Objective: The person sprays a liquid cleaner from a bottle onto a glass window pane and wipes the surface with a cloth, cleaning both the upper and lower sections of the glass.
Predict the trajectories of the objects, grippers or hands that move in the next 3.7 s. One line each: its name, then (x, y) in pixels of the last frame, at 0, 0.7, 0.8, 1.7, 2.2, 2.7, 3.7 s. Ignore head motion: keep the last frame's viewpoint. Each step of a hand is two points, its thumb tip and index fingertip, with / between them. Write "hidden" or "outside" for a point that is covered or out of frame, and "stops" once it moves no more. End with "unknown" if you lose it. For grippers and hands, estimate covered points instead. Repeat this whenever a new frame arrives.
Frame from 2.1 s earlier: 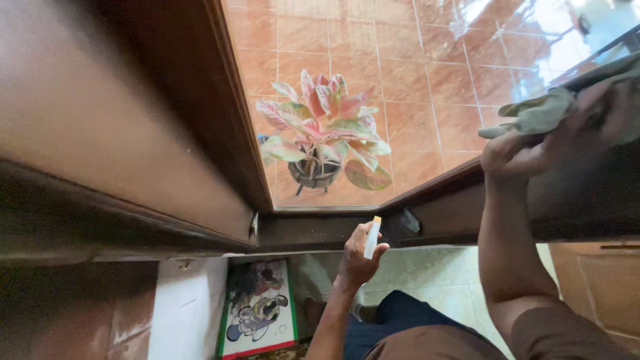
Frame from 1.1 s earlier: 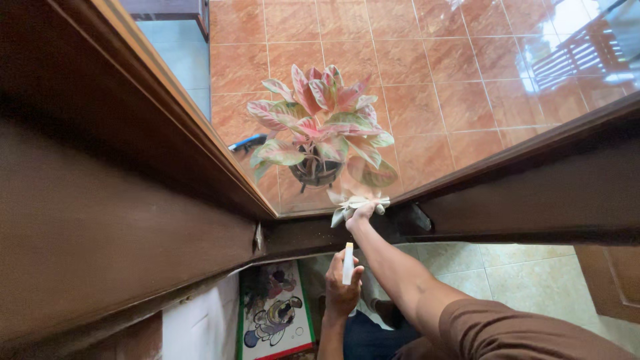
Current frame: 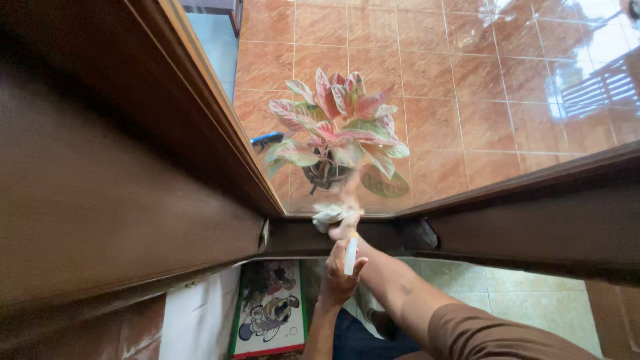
white spray bottle with orange nozzle: (351, 255) (381, 261) (399, 267) (447, 284) (406, 302) outside outside
grey-green cleaning cloth: (332, 215) (396, 220) (417, 220) (544, 173) outside (465, 222) hidden
left hand: (369, 260)/(356, 242) (403, 268)/(386, 244) (420, 276)/(402, 248) (477, 298)/(451, 263) (436, 322)/(411, 278) outside/(387, 337) outside
right hand: (349, 214)/(331, 213) (416, 201)/(400, 199) (433, 208)/(424, 205) (474, 170)/(500, 147) (605, 130)/outside (399, 205)/(398, 188) unknown

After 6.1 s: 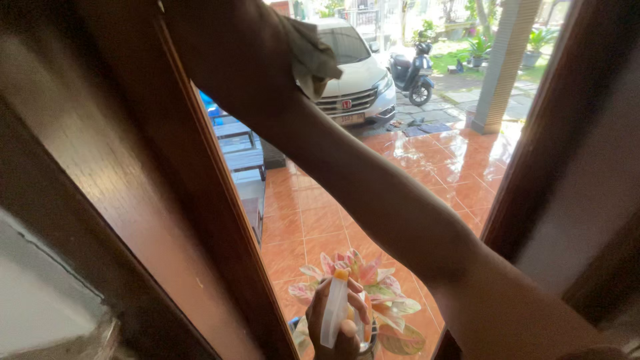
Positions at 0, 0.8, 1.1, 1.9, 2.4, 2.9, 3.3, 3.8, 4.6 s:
white spray bottle with orange nozzle: (334, 310) (329, 351) (338, 345) (374, 333) (375, 318) (397, 302) (403, 312) (386, 334) (352, 336)
grey-green cleaning cloth: (310, 58) (375, 168) (307, 155) (354, 193) (407, 226) (442, 195) (414, 302) (420, 333) (347, 347)
left hand: (356, 323)/(347, 272) outside/(335, 321) outside/(347, 320) (395, 342)/(379, 309) (397, 326)/(380, 302) (417, 307)/(403, 291) (420, 314)/(408, 305) (398, 332)/(389, 328) (362, 333)/(358, 336)
right hand: (201, 9)/outside (357, 141)/(356, 120) (326, 186)/(329, 159) (331, 174)/(343, 144) (398, 234)/(410, 213) (422, 192)/(445, 171) (409, 306)/(426, 295) (420, 329)/(412, 326) (338, 339)/(335, 338)

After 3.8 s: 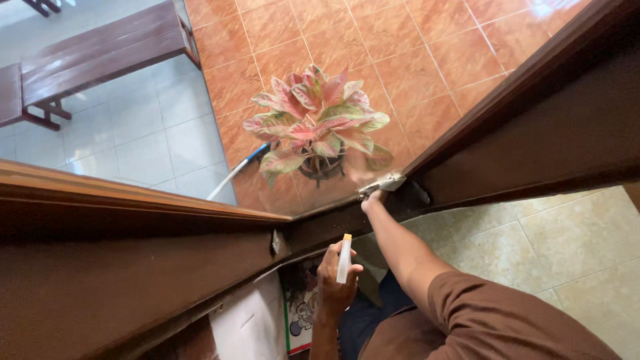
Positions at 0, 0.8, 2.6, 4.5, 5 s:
white spray bottle with orange nozzle: (344, 260) (300, 266) outside hidden hidden
grey-green cleaning cloth: (383, 184) (307, 211) hidden hidden hidden
left hand: (361, 263)/(347, 243) (311, 270)/(309, 254) outside unknown
right hand: (383, 180)/(374, 179) (297, 205)/(293, 206) unknown

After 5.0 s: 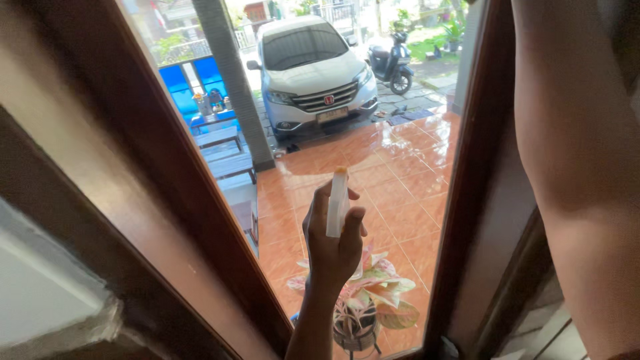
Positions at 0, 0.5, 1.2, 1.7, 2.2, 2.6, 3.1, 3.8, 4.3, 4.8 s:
white spray bottle with orange nozzle: (337, 204) (399, 219) (421, 270) (424, 279) (411, 304) (399, 309) (398, 308) (403, 307) (391, 322) (455, 323)
grey-green cleaning cloth: hidden hidden (468, 195) (448, 298) (443, 323) (433, 328) (397, 331) (415, 337) (357, 351) (450, 326)
left hand: (363, 208)/(351, 190) (419, 219)/(410, 210) (435, 270)/(426, 264) (438, 277)/(428, 275) (422, 301)/(415, 304) (409, 305)/(406, 312) (408, 304)/(405, 312) (412, 303)/(408, 309) (399, 318)/(395, 319) (470, 327)/(463, 322)

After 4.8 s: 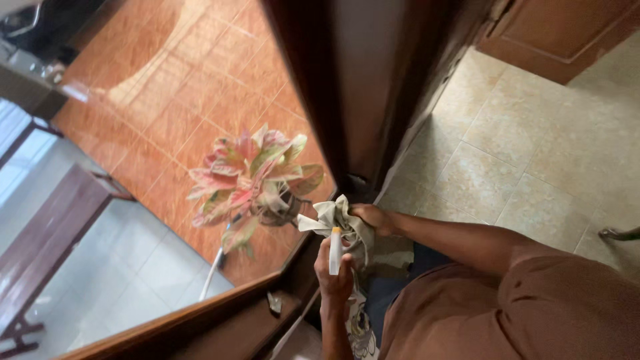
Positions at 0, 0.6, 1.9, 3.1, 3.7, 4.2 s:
white spray bottle with orange nozzle: (335, 252) outside outside outside outside (595, 43)
grey-green cleaning cloth: (338, 218) outside outside outside outside (557, 96)
left hand: (349, 253)/(343, 237) outside outside outside outside outside/(570, 17)
right hand: (347, 217)/(337, 221) outside outside outside outside (604, 28)/(529, 66)

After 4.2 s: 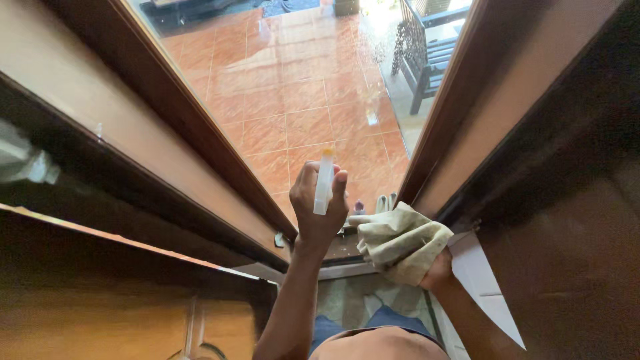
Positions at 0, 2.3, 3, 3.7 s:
white spray bottle with orange nozzle: (324, 183) (254, 116) (209, 118) (200, 113)
grey-green cleaning cloth: (402, 243) outside outside outside
left hand: (346, 171)/(336, 173) (270, 105)/(270, 104) (222, 103)/(229, 105) (216, 99)/(216, 98)
right hand: (440, 225)/(403, 217) outside outside outside

